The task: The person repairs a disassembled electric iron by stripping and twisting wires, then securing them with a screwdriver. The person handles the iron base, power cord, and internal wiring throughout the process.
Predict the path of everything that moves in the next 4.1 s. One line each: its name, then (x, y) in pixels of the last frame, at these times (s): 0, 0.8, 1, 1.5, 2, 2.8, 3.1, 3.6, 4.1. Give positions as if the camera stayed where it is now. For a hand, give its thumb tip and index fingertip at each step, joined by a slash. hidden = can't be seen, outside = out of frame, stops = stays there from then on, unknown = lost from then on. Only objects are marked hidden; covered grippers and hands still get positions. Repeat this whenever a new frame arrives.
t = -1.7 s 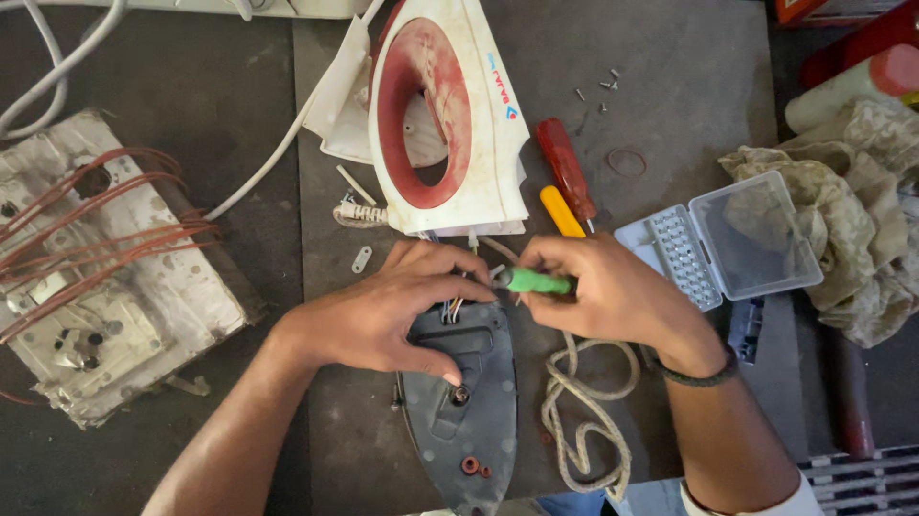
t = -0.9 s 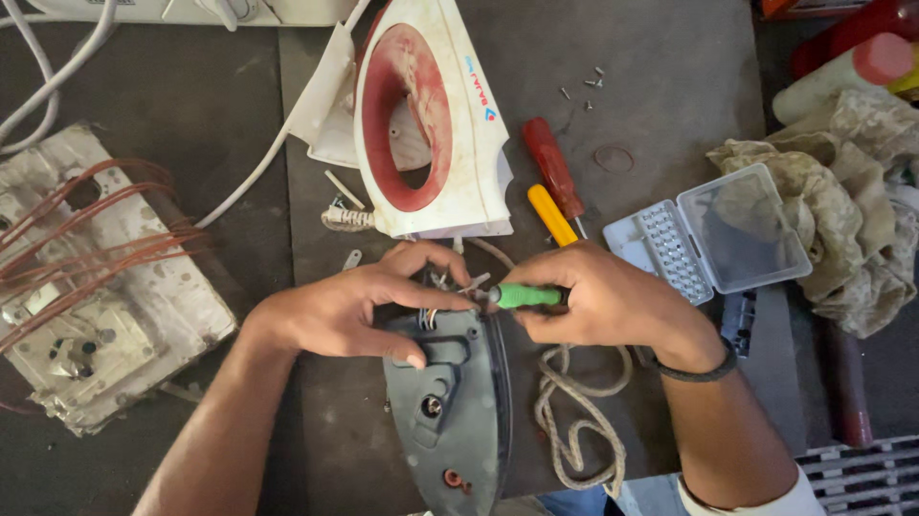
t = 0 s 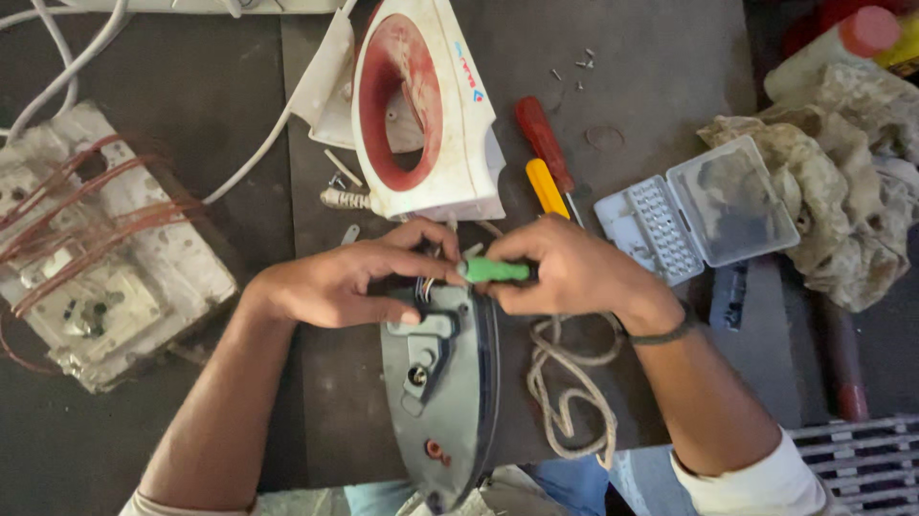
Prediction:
green-handled screwdriver: (494, 271) (481, 240) (487, 238) (488, 253) (490, 255) (498, 270) (499, 272) (489, 258) (487, 260)
dark grey iron base with soleplate: (441, 390) (455, 390) (445, 400) (427, 409) (395, 415) (377, 420) (402, 410) (429, 400) (429, 395)
left hand: (415, 332)/(464, 289) (497, 344)/(429, 232) (484, 346)/(426, 232) (454, 341)/(418, 234) (399, 341)/(403, 228) (381, 349)/(398, 222) (409, 346)/(409, 228) (455, 340)/(427, 234) (454, 330)/(426, 233)
right hand: (503, 297)/(486, 282) (489, 273)/(474, 253) (485, 272)/(478, 251) (487, 275)/(487, 252) (490, 280)/(489, 253) (479, 322)/(479, 291) (483, 327)/(477, 297) (494, 298)/(498, 279) (489, 301)/(486, 276)

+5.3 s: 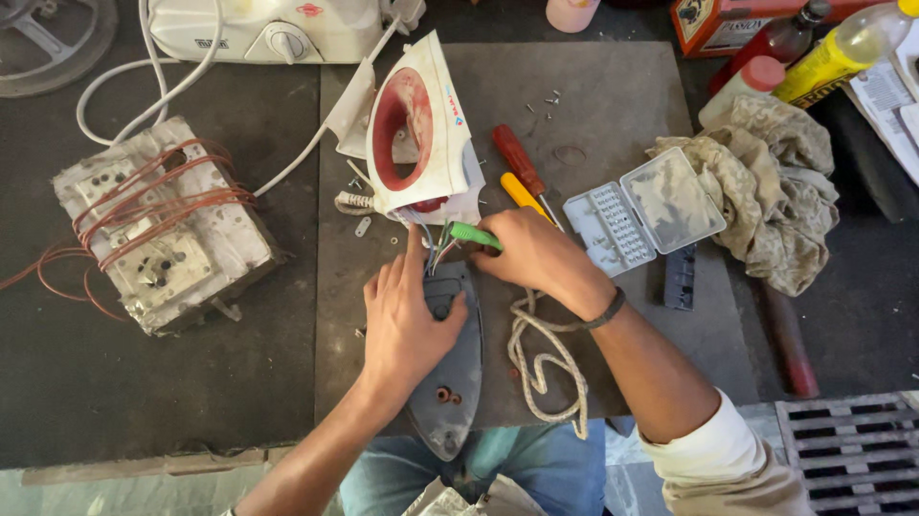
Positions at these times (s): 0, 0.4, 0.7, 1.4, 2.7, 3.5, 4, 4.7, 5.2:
green-handled screwdriver: (474, 235) (498, 215) (478, 230) (479, 239) (485, 224) (507, 210) (509, 214) (504, 215) (490, 222)
left hand: (459, 302)/(407, 225) (459, 300)/(396, 218) (447, 288)/(437, 234) (458, 299)/(449, 253) (455, 289)/(459, 272) (455, 281)/(460, 269) (455, 282)/(462, 268) (454, 281)/(459, 267) (415, 242)/(419, 214)
right hand: (476, 259)/(486, 244) (487, 254)/(482, 246) (475, 274)/(466, 260) (474, 276)/(467, 266) (474, 267)/(476, 259) (488, 234)/(483, 248) (489, 238)/(485, 249) (481, 241)/(475, 252) (469, 250)/(458, 264)

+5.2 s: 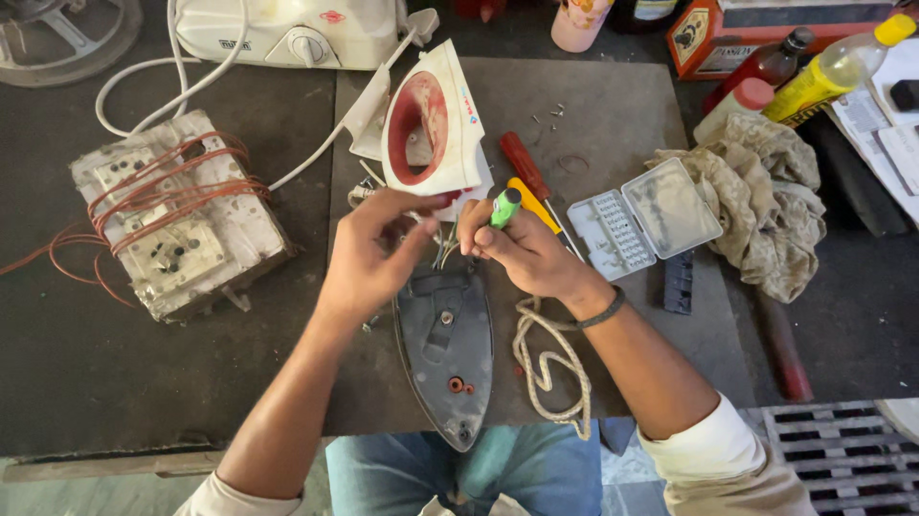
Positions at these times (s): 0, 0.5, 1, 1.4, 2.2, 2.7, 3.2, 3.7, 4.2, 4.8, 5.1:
green-handled screwdriver: (503, 212) (496, 200) (483, 207) (490, 225) (476, 214) (478, 216) (475, 224) (479, 221) (485, 224) (485, 219) (471, 208)
left hand: (428, 233)/(432, 207) (503, 221)/(501, 179) (484, 219)/(494, 177) (490, 238)/(493, 206) (485, 231)/(492, 195) (487, 233)/(488, 200) (487, 239)/(488, 206) (492, 239)/(490, 198) (496, 247)/(491, 200) (489, 239)/(491, 201) (477, 223)/(488, 196)
right hand: (482, 237)/(470, 252) (472, 231)/(461, 237) (479, 247)/(467, 221) (477, 268)/(466, 218) (481, 249)/(471, 228) (487, 256)/(470, 205) (474, 266)/(463, 216) (467, 257)/(462, 213) (467, 251)/(476, 216) (468, 253)/(461, 206) (475, 237)/(461, 222)

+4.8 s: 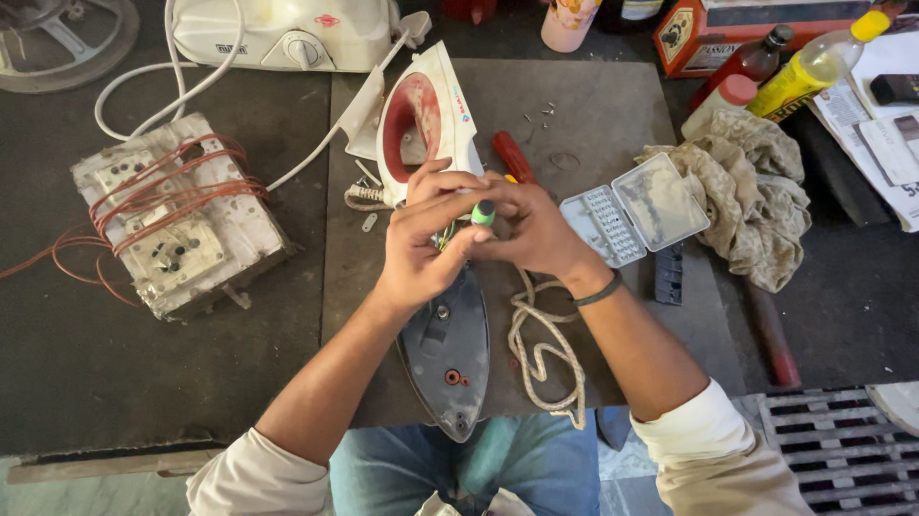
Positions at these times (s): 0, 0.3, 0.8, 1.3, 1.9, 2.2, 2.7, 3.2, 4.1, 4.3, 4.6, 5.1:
green-handled screwdriver: (482, 216) (469, 207) (478, 219) (479, 211) (477, 214) (474, 217) (470, 214) (472, 210) (479, 205) (473, 205) (472, 208) (477, 189)
left hand: (487, 235)/(488, 198) (475, 220)/(486, 194) (488, 239)/(498, 215) (478, 224)/(494, 216) (484, 234)/(493, 212) (474, 228)/(485, 217) (477, 225)/(489, 203) (486, 228)/(484, 185) (490, 217)/(486, 184) (484, 217)/(484, 187) (473, 210)/(486, 198) (477, 208)/(484, 167)
right hand: (467, 251)/(460, 205) (474, 235)/(459, 221) (472, 245)/(467, 219) (470, 245)/(481, 225) (477, 239)/(458, 210) (469, 250)/(466, 218) (475, 239)/(455, 204) (469, 238)/(466, 207) (484, 232)/(475, 215) (479, 231)/(464, 215) (470, 231)/(469, 217) (476, 225)/(461, 201)

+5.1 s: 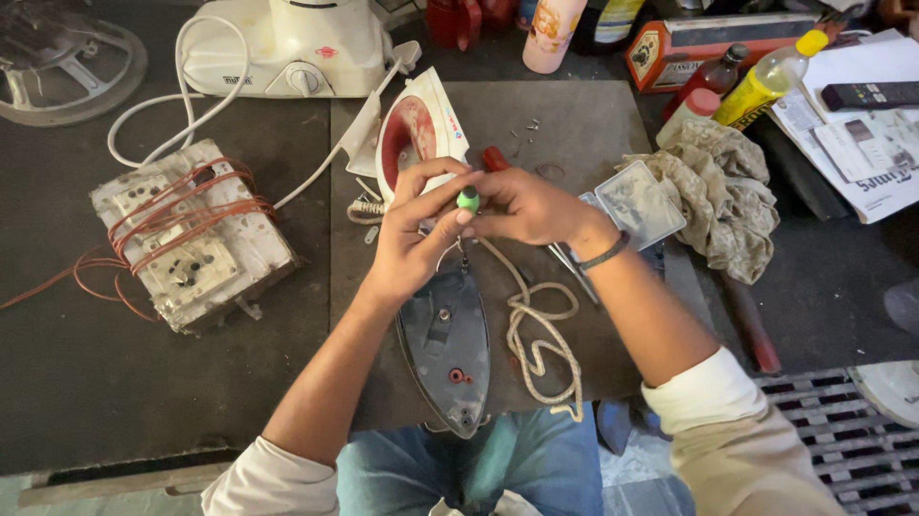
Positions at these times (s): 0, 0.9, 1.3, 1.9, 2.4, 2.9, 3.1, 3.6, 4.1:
left hand: (469, 218)/(474, 181) (452, 311)/(461, 256) (451, 310)/(462, 261) (452, 311)/(462, 263) (452, 310)/(461, 263) (452, 309)/(458, 263) (452, 308)/(458, 263) (451, 306)/(462, 260) (452, 309)/(454, 264)
right hand: (468, 235)/(453, 215) (496, 251)/(506, 244) (487, 253)/(482, 241) (489, 250)/(491, 240) (480, 247)/(490, 237) (462, 244)/(469, 237) (480, 253)/(490, 243) (468, 236)/(477, 230) (477, 248)/(482, 238)

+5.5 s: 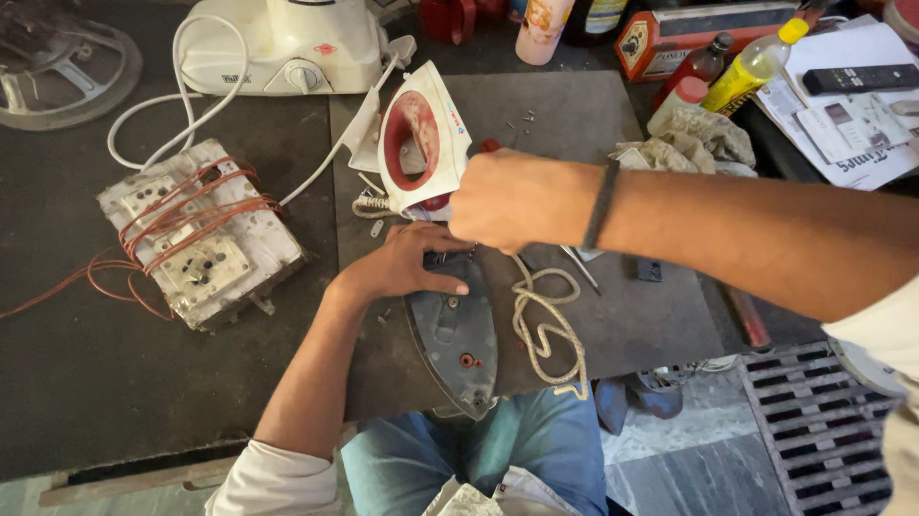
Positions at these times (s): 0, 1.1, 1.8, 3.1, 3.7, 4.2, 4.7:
right hand: (506, 231)/(507, 219) (506, 227)/(500, 212) (499, 227)/(500, 215) (483, 224)/(499, 214) (503, 231)/(498, 223) (489, 230)/(501, 220) (497, 234)/(500, 219)

